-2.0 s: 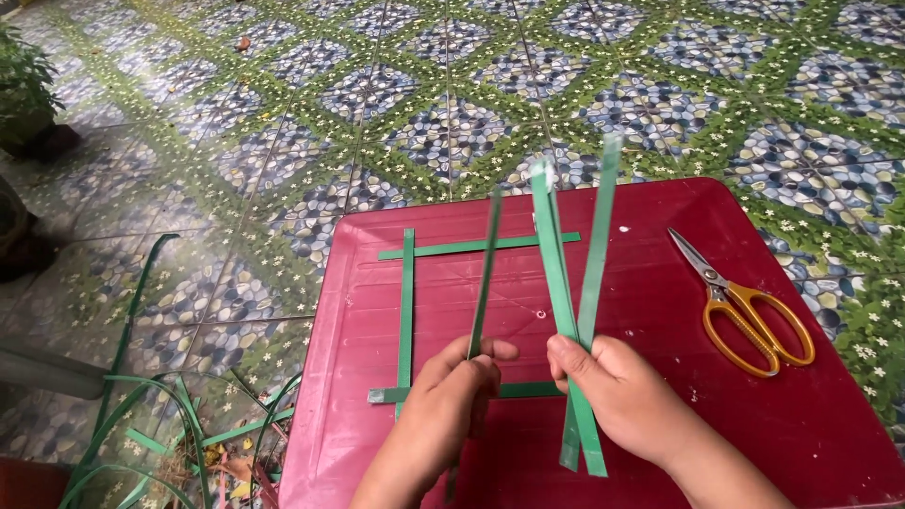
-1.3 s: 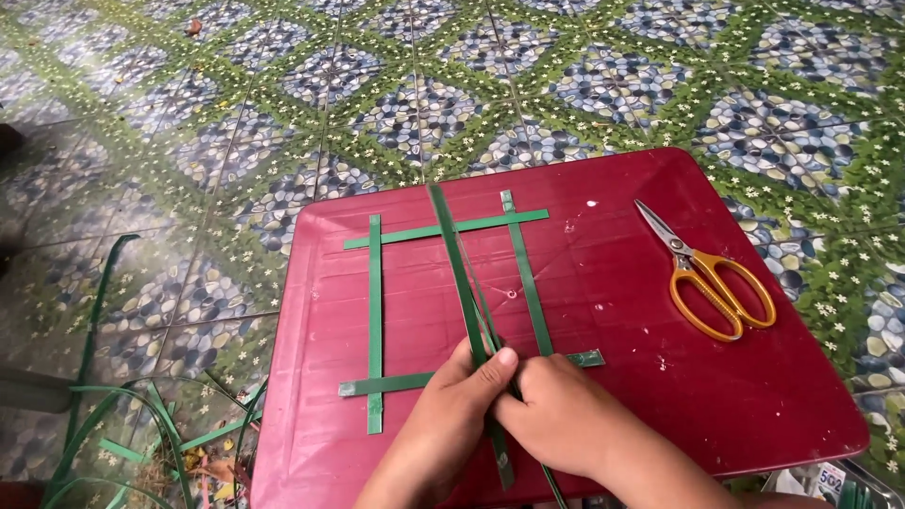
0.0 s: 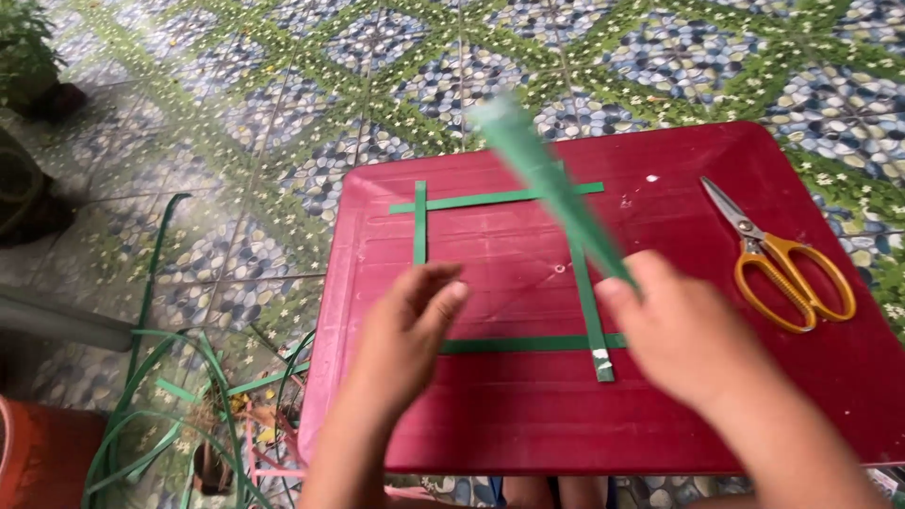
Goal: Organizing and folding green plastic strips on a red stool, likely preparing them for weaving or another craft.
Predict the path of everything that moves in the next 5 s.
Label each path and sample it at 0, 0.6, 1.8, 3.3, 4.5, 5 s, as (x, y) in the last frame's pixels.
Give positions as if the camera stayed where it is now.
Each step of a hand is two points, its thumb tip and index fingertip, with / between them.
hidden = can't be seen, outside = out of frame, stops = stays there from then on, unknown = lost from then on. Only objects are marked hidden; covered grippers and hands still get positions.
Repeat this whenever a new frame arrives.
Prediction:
bundle of green plastic strips: (580, 223) (653, 253) stops
green plastic strip with white marks: (583, 280) (583, 280) (548, 279) (442, 286) (416, 309) (425, 312)
green plastic strip: (523, 344) (523, 344) (514, 306) (533, 283) stops
left hand: (463, 291)/(463, 272) (492, 353)/(484, 323) (549, 355)/(550, 337) (509, 290)/(530, 290) (541, 327)/(540, 301) (542, 328)/(541, 295)
right hand: (609, 283)/(626, 300) (662, 293)/(684, 281) (592, 345)/(599, 308) (576, 329)/(564, 301) (560, 315)/(562, 310) (561, 318)/(570, 300)

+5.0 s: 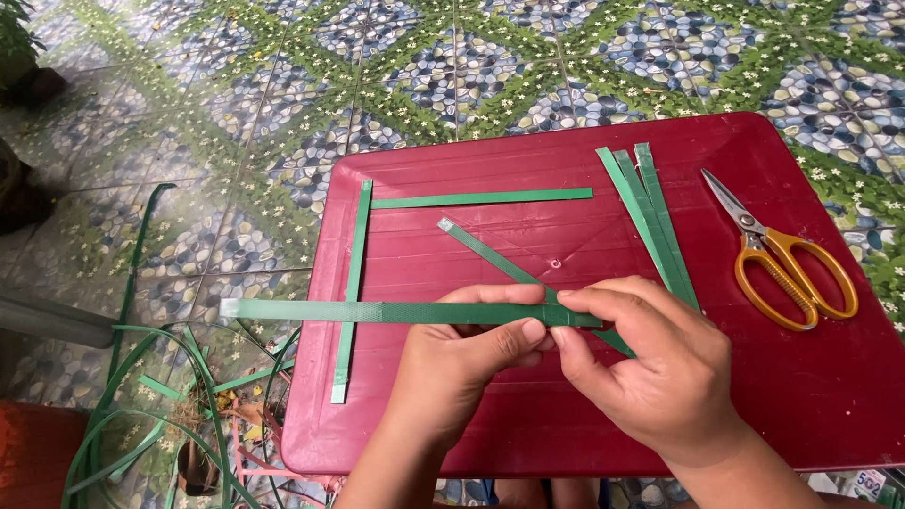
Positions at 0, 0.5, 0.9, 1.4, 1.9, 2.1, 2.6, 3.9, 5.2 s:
green plastic strip with white marks: (413, 312) (396, 309) (401, 297) (402, 297) (388, 297) (392, 296) (396, 303) (395, 297) (397, 277)
left hand: (538, 328)/(538, 293) (531, 324)/(530, 292) (528, 317)/(528, 293) (532, 314)/(530, 301) (534, 314)/(534, 305) (518, 312)/(531, 296) (506, 290)/(534, 297) (506, 292)/(534, 292) (509, 301)/(516, 289)
right hand: (560, 318)/(569, 299) (550, 319)/(555, 297) (558, 324)/(552, 296) (554, 328)/(551, 302) (550, 321)/(541, 301) (559, 314)/(553, 290) (552, 312)/(562, 286) (558, 320)/(554, 281) (553, 321)/(537, 317)

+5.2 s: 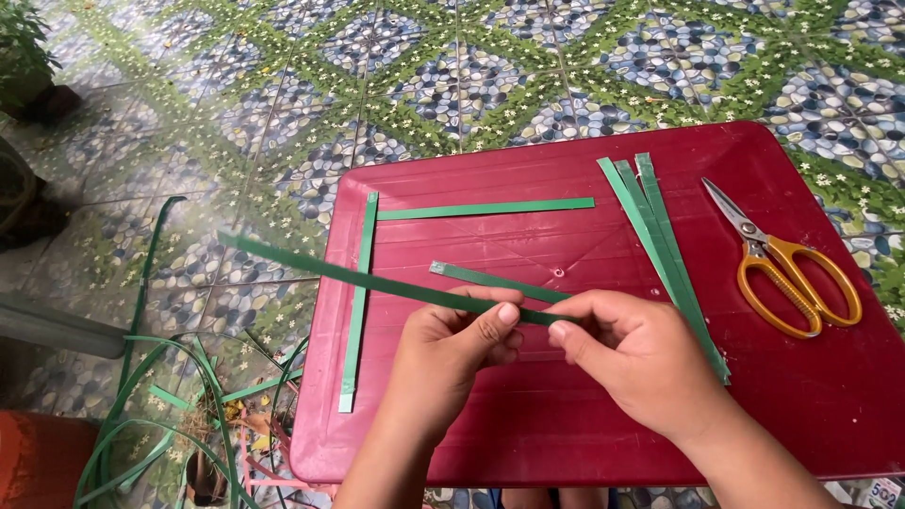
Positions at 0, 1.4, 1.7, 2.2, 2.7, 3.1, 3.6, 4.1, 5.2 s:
green plastic strip with white marks: (403, 288) (506, 265) (525, 268) (564, 265) (595, 262) (603, 264) (596, 251) (630, 264) (677, 298)
left hand: (512, 311)/(519, 299) (457, 280)/(462, 283) (416, 270)/(429, 258) (436, 279)/(451, 269) (455, 289)/(463, 271) (453, 286)/(467, 255) (441, 281)/(444, 261) (487, 300)/(464, 294) (506, 333)/(498, 334)
right hand: (556, 331)/(541, 327) (656, 262)/(653, 260) (679, 259)/(672, 257) (713, 251)/(705, 245) (737, 247)/(725, 237) (740, 249)/(724, 231) (725, 223)/(707, 213) (712, 231)/(686, 247) (606, 308)/(579, 300)

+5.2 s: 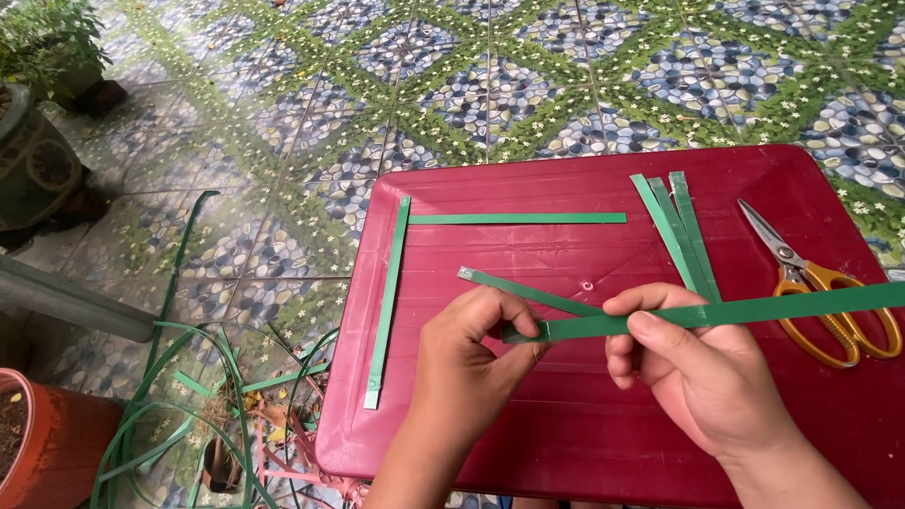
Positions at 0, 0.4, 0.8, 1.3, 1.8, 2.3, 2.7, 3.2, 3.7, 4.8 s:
left hand: (538, 339)/(531, 338) (545, 336)/(534, 322) (560, 344)/(547, 315) (560, 343)/(551, 323) (562, 344)/(549, 323) (560, 344)/(547, 323) (559, 344)/(549, 323) (562, 343)/(549, 322) (560, 345)/(550, 324) (553, 345)/(543, 319)

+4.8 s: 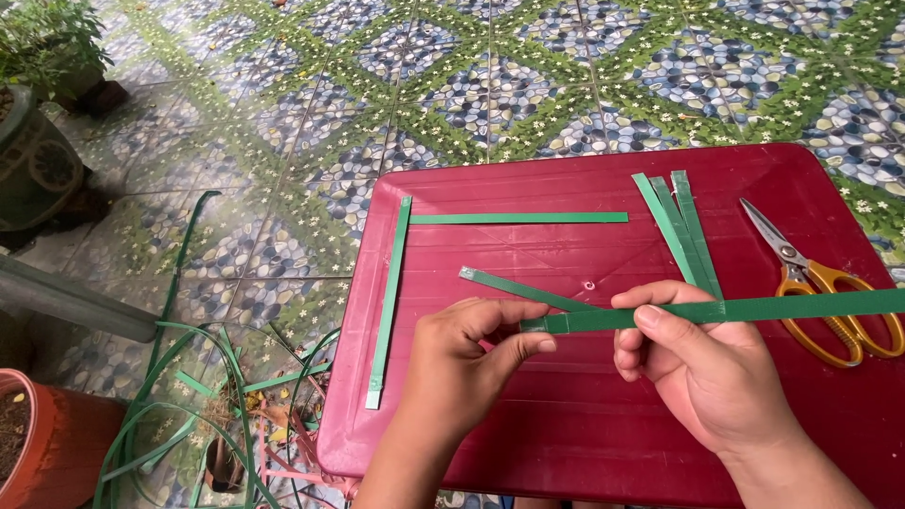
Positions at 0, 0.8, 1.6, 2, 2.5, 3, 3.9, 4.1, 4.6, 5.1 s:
bundle of green plastic strips: (699, 267) (699, 267) (699, 267) (699, 267) (728, 277) (747, 276) stops
green plastic strip with white marks: (724, 311) (727, 307) (604, 210) (549, 289) (544, 293) (497, 249) (454, 235) (494, 234) (516, 256) (437, 202)
green plastic strip: (577, 307) (577, 307) (577, 307) (577, 307) (577, 307) (575, 306) (597, 258) (564, 270) (540, 278) (447, 217)
green plastic strip: (389, 301) (389, 301) (389, 301) (389, 301) (389, 301) (389, 301) (469, 235) (515, 234) (531, 262) (440, 204)
left hand: (554, 343)/(543, 317) (554, 344)/(541, 319) (563, 352)/(564, 342) (539, 374)/(538, 366) (533, 372)/(523, 368) (464, 352)/(478, 338) (464, 305)/(472, 311) (511, 309)/(522, 320) (549, 320)/(570, 309) (455, 278)/(494, 273)
right hand: (643, 313)/(618, 304) (648, 309)/(622, 298) (596, 329)/(575, 324) (701, 310)/(723, 303) (738, 313)/(753, 305) (629, 340)/(627, 314) (596, 336)/(594, 338) (570, 347)/(571, 344) (558, 355)/(549, 329) (558, 231)/(553, 192)

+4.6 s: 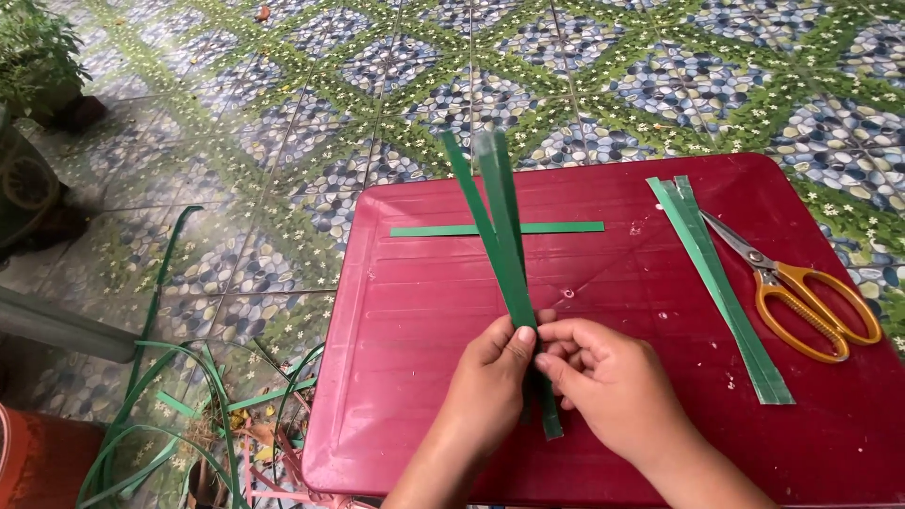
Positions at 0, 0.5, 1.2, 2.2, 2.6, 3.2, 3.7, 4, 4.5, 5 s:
green plastic strip with white marks: (498, 266) (418, 215) (446, 213) (465, 241) (476, 232) (492, 258) (490, 267) (474, 247) (507, 247) (500, 248)
green plastic strip: (520, 287) (427, 231) (449, 229) (469, 247) (482, 250) (499, 264) (505, 264) (481, 244) (514, 245) (510, 247)
green plastic strip: (511, 271) (425, 218) (454, 212) (470, 240) (485, 239) (499, 259) (501, 266) (479, 246) (512, 247) (506, 247)
green plastic strip: (496, 229) (493, 228) (625, 221) (510, 268) (510, 268) (510, 277) (520, 264) (488, 245) (520, 245) (513, 247)
left hand: (530, 328)/(552, 316) (438, 290)/(476, 283) (475, 299)/(497, 269) (506, 317)/(536, 288) (512, 328)/(541, 332) (525, 334)/(537, 359) (516, 298)/(515, 208) (497, 257)/(438, 128) (523, 270)/(562, 277) (524, 284)/(564, 280)
right hand: (541, 362)/(532, 337) (538, 240)/(533, 203) (578, 335)/(566, 328) (534, 355)/(516, 357) (531, 357)/(523, 308) (525, 365)/(516, 346) (504, 388)/(512, 402) (516, 389)/(511, 391) (507, 388)/(514, 395) (513, 392)/(522, 399)

